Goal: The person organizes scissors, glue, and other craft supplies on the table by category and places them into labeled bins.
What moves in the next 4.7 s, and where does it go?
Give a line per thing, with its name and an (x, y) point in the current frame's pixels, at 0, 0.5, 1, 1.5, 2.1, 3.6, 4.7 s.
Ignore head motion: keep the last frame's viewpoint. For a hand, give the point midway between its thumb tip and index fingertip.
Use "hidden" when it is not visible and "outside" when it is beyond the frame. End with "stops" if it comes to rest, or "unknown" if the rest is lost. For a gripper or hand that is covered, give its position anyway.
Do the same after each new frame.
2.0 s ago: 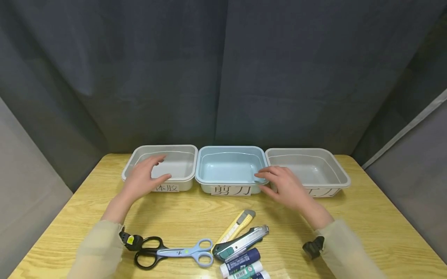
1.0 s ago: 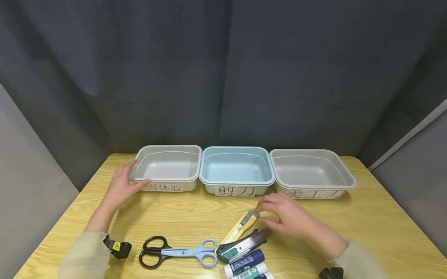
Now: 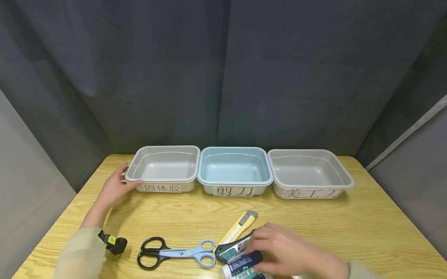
navy glue stick with red mark and white ends: (258, 277) hidden hidden hidden (238, 270) (202, 210) (187, 179)
right hand: (255, 257) (255, 274) outside outside (245, 266) (213, 208) (197, 180)

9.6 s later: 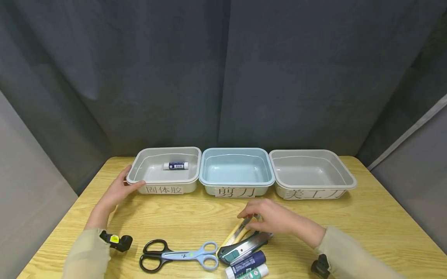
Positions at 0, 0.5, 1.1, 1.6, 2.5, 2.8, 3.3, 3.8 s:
navy glue stick with white base: (246, 265) (246, 265) (244, 267) (244, 268) (231, 231) (227, 219) (220, 205) (214, 194)
right hand: (248, 220) (255, 245) (256, 258) (256, 260) (243, 225) (238, 214) (231, 203) (225, 193)

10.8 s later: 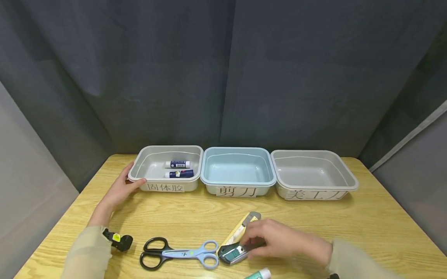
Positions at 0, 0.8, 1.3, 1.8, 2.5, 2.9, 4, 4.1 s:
green and white glue stick: (257, 276) (256, 275) (253, 274) (245, 272) (233, 243) (227, 217) (206, 184) (205, 180)
right hand: (250, 250) (253, 273) (256, 273) (252, 269) (242, 241) (236, 216) (216, 184) (215, 181)

